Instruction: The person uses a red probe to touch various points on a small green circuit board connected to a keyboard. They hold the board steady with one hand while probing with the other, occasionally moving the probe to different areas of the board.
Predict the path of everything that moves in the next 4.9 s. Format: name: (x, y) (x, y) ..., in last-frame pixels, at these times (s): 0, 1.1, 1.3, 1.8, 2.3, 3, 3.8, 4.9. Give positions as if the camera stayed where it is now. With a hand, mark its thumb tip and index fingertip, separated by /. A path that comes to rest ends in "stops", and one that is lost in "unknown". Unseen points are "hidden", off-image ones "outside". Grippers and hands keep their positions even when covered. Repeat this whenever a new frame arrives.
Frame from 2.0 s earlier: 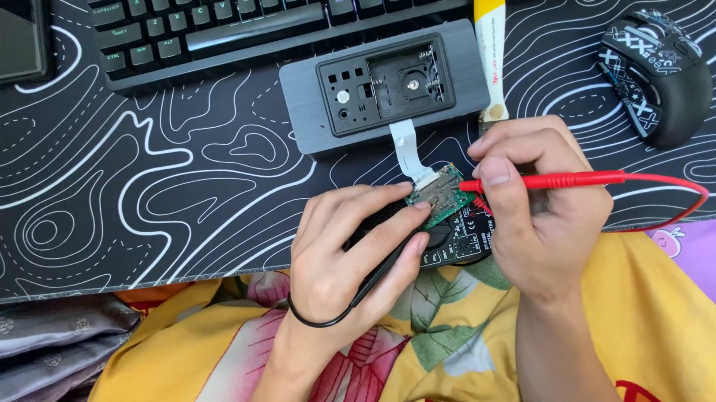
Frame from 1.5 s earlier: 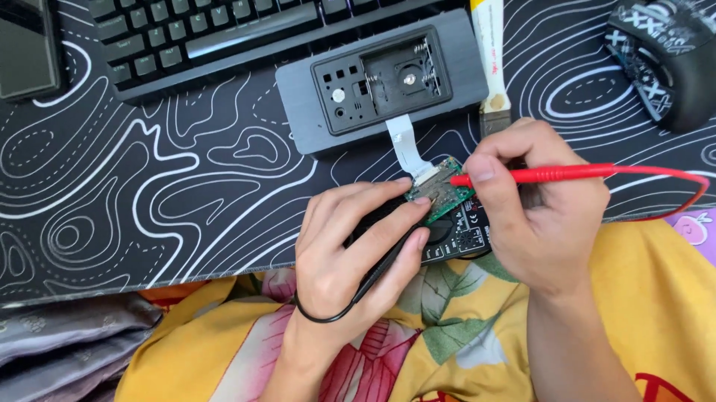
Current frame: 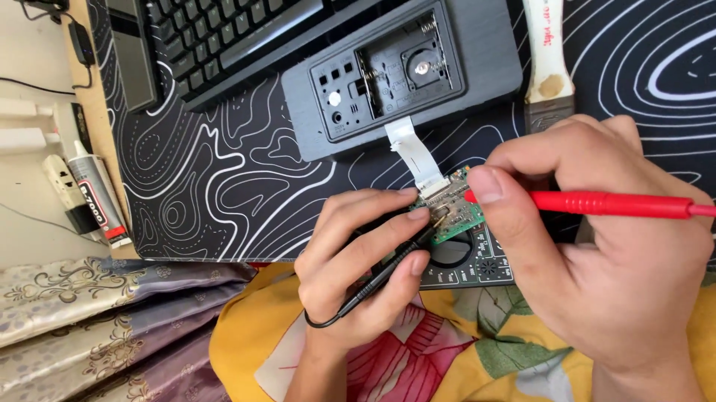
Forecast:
red multimeter probe: (577, 203) (580, 198) (582, 199) (580, 204) (535, 234) (516, 229) (484, 227) (479, 228)
black multimeter probe: (384, 272) (371, 276) (371, 279) (373, 277) (376, 278) (370, 284) (355, 290) (359, 291)
small green circuit board: (454, 208) (450, 209) (450, 210) (449, 209) (447, 200) (441, 217) (392, 243) (383, 250)
left hand: (420, 250)/(420, 217) (414, 253)/(418, 230) (414, 252)/(418, 232) (416, 249)/(418, 228) (419, 251)/(421, 228) (418, 254)/(421, 229) (382, 275)/(385, 247) (374, 274)/(379, 255)
right hand: (483, 162)/(491, 188) (486, 159)/(497, 185) (484, 161)/(495, 186) (468, 178)/(480, 197) (450, 191)/(461, 204) (441, 196)/(450, 196) (429, 194)/(438, 202) (434, 196)/(445, 203)

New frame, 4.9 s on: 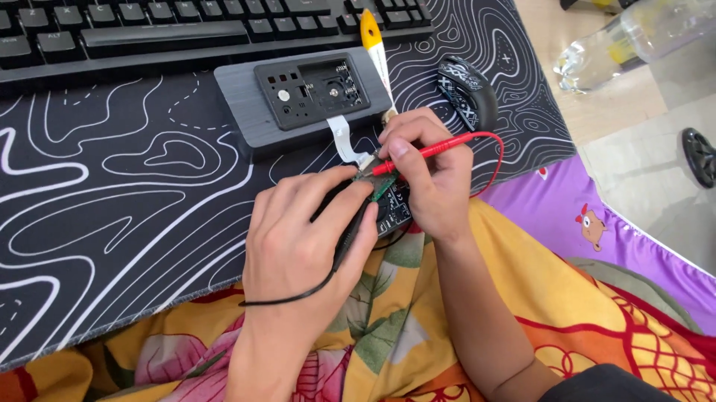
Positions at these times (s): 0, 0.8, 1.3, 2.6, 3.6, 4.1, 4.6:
red multimeter probe: (423, 153) (424, 153) (425, 149) (426, 150) (443, 150) (445, 160) (449, 159)
black multimeter probe: (349, 237) (350, 231) (351, 227) (353, 233) (361, 218) (369, 211) (371, 214)
small green circuit board: (377, 179) (372, 186) (385, 182) (387, 183) (384, 152) (378, 174) (380, 173)
left hand: (370, 205)/(368, 190) (370, 217)/(370, 194) (376, 215)/(376, 193) (378, 216)/(377, 193) (381, 182)/(376, 175) (379, 193)/(373, 195) (377, 194)/(375, 187)
right hand: (396, 138)/(385, 156) (397, 136)/(386, 161) (400, 136)/(387, 155) (406, 135)/(392, 156) (410, 131)/(401, 150) (408, 142)/(397, 174) (408, 146)/(401, 161)

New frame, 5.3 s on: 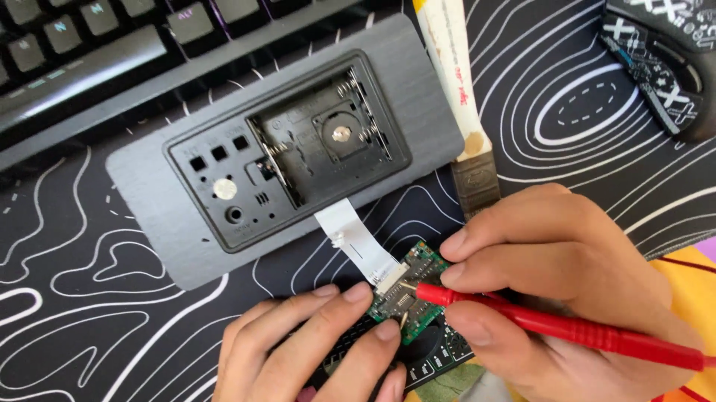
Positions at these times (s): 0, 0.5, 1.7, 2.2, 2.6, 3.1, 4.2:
red multimeter probe: (554, 326) (585, 276) (380, 116) (318, 66) (289, 29) (278, 13) (519, 230)
black multimeter probe: (377, 385) (373, 392) outside outside outside outside outside
small green circuit board: (413, 294) (411, 290) (388, 323) (373, 348) (364, 361) (359, 369) (388, 395)
gray device housing with open battery compartment: (288, 152) (288, 152) (243, 169) (223, 158) (221, 150) (205, 150) (187, 187)
left hand: (398, 368)/(391, 329) (390, 346)/(395, 319) (370, 394)/(370, 362) outside/(357, 377) outside/(349, 385) outside/(347, 389) outside
right hand: (456, 296)/(454, 276) (534, 252)/(475, 212) (270, 116)/(286, 138) (231, 94)/(251, 105) (216, 55)/(233, 78) (214, 45)/(233, 69) (462, 227)/(446, 229)

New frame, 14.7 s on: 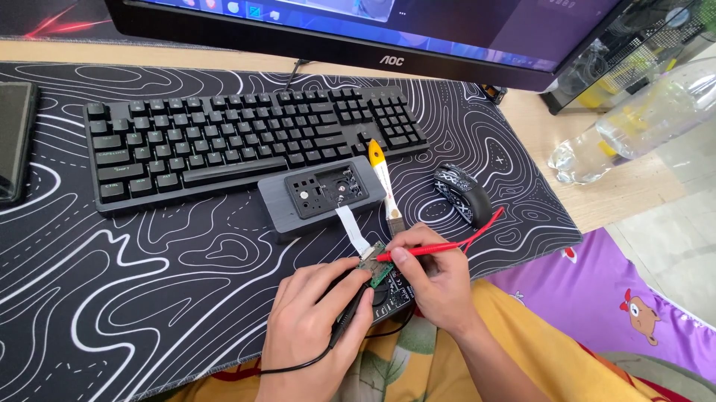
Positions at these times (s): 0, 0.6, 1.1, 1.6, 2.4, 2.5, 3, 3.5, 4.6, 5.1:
red multimeter probe: (418, 250) (416, 247) (417, 251) (415, 253) (425, 257) (425, 258) (430, 264) stops
black multimeter probe: (346, 317) (344, 317) (346, 317) (346, 313) (358, 304) (359, 303) (363, 301) (364, 301) (363, 298) (356, 311)
small green circuit board: (375, 265) (375, 264) (376, 264) (380, 259) (387, 252) (388, 251) (387, 255) (389, 255) (389, 252) (386, 259)
left hand: (370, 293)/(370, 275) (369, 292)/(369, 274) (372, 292)/(371, 274) (373, 283)/(375, 268) (382, 275)/(381, 263) (383, 275)/(381, 262) (383, 277)/(380, 265) (384, 277)/(381, 268) (384, 274)/(382, 265) (378, 286)/(378, 271)
right hand: (398, 248)/(388, 249) (395, 246)/(390, 254) (392, 249)/(389, 254) (391, 247)/(388, 252) (401, 248)/(394, 247) (402, 249)/(395, 248) (400, 253)/(397, 252) (398, 254)/(398, 252) (398, 256)/(399, 254) (402, 253)/(402, 258)

